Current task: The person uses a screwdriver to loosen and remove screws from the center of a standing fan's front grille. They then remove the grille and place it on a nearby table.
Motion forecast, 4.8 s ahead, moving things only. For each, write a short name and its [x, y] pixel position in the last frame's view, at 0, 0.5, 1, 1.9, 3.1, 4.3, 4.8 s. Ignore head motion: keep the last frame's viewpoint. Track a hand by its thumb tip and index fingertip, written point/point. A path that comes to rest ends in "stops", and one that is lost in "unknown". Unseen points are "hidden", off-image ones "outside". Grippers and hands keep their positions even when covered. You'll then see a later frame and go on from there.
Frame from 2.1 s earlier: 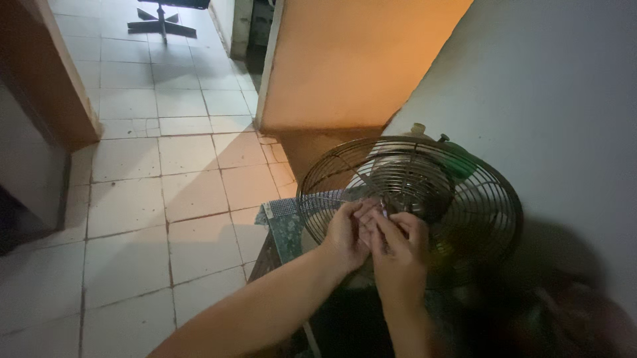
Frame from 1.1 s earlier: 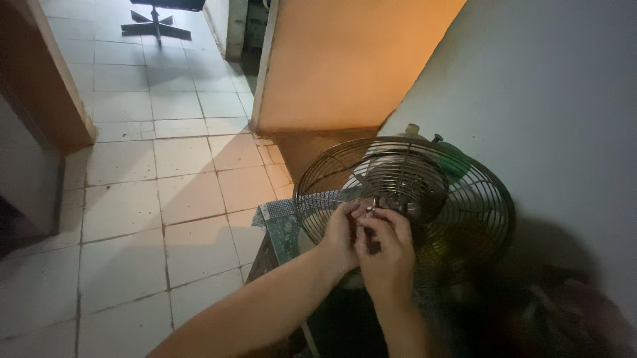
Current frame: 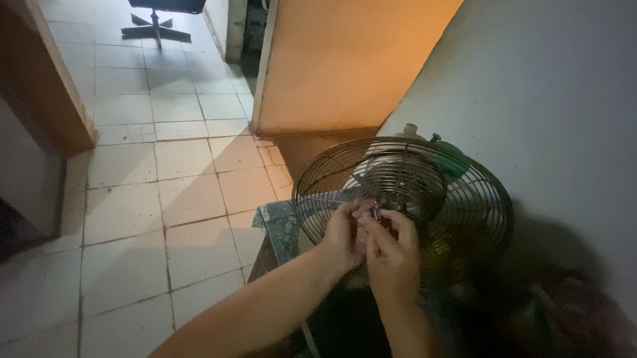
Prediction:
right hand: [372, 237]/[369, 218] [366, 242]/[363, 222] [373, 232]/[381, 213] [371, 236]/[365, 216] [372, 232]/[372, 215] [374, 234]/[376, 213] [366, 239]/[369, 222]

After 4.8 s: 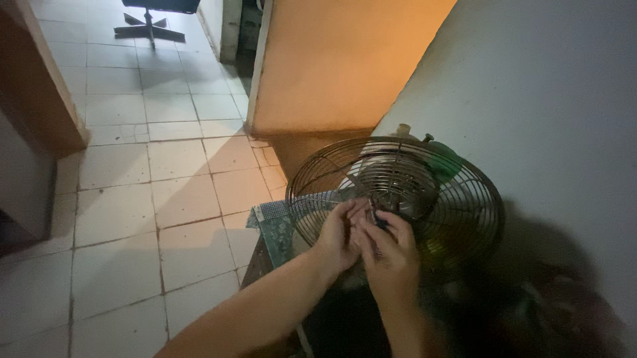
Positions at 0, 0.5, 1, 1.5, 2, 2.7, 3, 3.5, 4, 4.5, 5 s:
blue-handled screwdriver: [376, 219] [374, 214] [376, 222] [376, 215] [372, 219] [375, 229] [378, 231] [418, 267] [367, 336] [378, 336] [409, 298]
small dark screw: hidden hidden hidden hidden hidden hidden hidden hidden hidden [326, 312] [325, 287]
small dark screw: hidden hidden hidden hidden hidden hidden hidden hidden hidden [339, 301] [349, 266]
left hand: [350, 202]/[364, 201] [350, 202]/[364, 203] [355, 199]/[370, 200] [358, 198]/[371, 200] [359, 196]/[371, 200] [369, 192]/[374, 203] [367, 196]/[375, 203] [353, 226]/[366, 231] [350, 292]/[361, 293] [324, 281]/[348, 291] [318, 248]/[358, 243]
right hand: [361, 238]/[365, 221] [366, 234]/[368, 218] [367, 240]/[366, 226] [371, 237]/[372, 219] [373, 245]/[368, 226] [379, 252]/[372, 235] [381, 255]/[375, 237] [419, 269]/[426, 261] [355, 340]/[361, 321] [365, 330]/[366, 322] [380, 287]/[381, 278]

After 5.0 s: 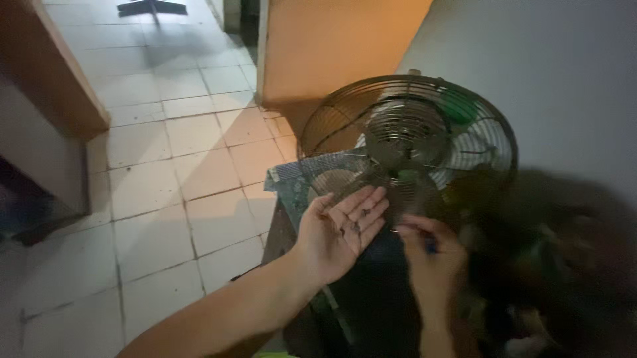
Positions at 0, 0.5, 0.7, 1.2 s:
blue-handled screwdriver: [426, 241] [382, 276] [387, 240] [409, 217]
small dark screw: [341, 233] [298, 215] [310, 220] hidden
small dark screw: [364, 212] [322, 195] [333, 204] hidden
left hand: [332, 196]/[372, 189] [287, 171]/[336, 168] [301, 179]/[345, 182] [327, 181]/[348, 175]
right hand: [396, 232]/[397, 224] [367, 274]/[370, 271] [366, 234]/[367, 225] [388, 210]/[392, 202]

